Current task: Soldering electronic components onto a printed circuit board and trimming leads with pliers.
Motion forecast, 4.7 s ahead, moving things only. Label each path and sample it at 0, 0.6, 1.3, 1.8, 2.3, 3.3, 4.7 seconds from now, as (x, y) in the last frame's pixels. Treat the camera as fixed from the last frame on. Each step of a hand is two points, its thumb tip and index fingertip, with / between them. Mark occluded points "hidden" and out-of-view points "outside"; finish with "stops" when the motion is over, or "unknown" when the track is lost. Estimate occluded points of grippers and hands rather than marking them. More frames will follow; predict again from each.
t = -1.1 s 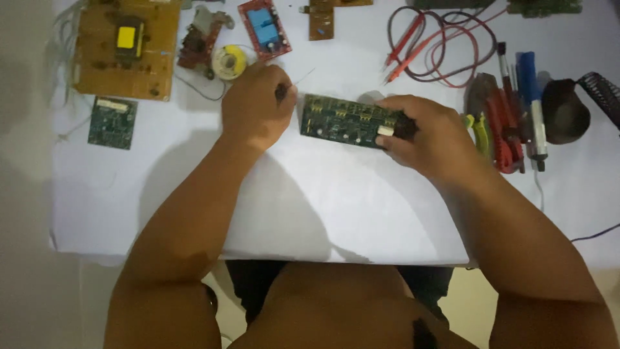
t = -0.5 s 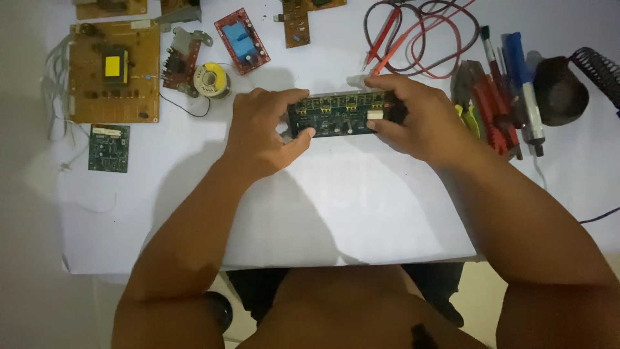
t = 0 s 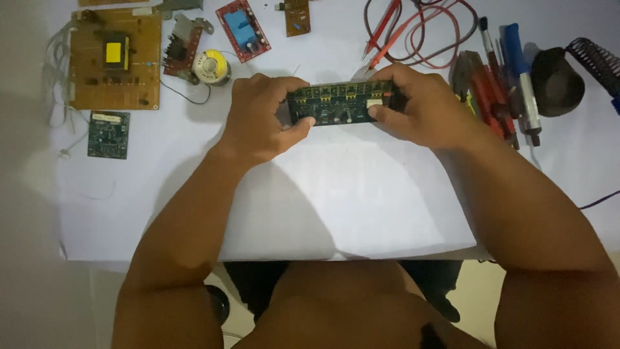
long green circuit board: (343, 104) (344, 103) (341, 104) (335, 129) (337, 127) (343, 126) (344, 106)
thin red-handled brush: (495, 63) (495, 63) (495, 63) (495, 63) (490, 46) (485, 106) (444, 114)
left hand: (310, 120)/(307, 89) (309, 128)/(304, 87) (314, 127)/(304, 89) (299, 138)/(306, 113) (310, 147)/(312, 114) (314, 149)/(311, 97) (319, 136)/(304, 95)
right hand: (375, 112)/(372, 83) (376, 110)/(374, 84) (388, 93)/(386, 68) (537, 43)/(529, 30) (515, 51)/(492, 54) (505, 21)/(467, 18) (399, 96)/(387, 94)

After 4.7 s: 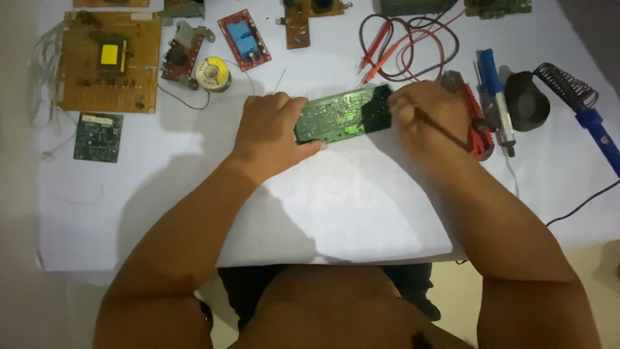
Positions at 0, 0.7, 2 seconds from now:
thin red-handled brush: (434, 124) (448, 102) (393, 104)
left hand: (318, 143)/(304, 103) (319, 150)/(306, 97) (306, 140)/(313, 77)
right hand: (397, 106)/(383, 104) (410, 87)/(402, 99) (376, 112)/(373, 103)

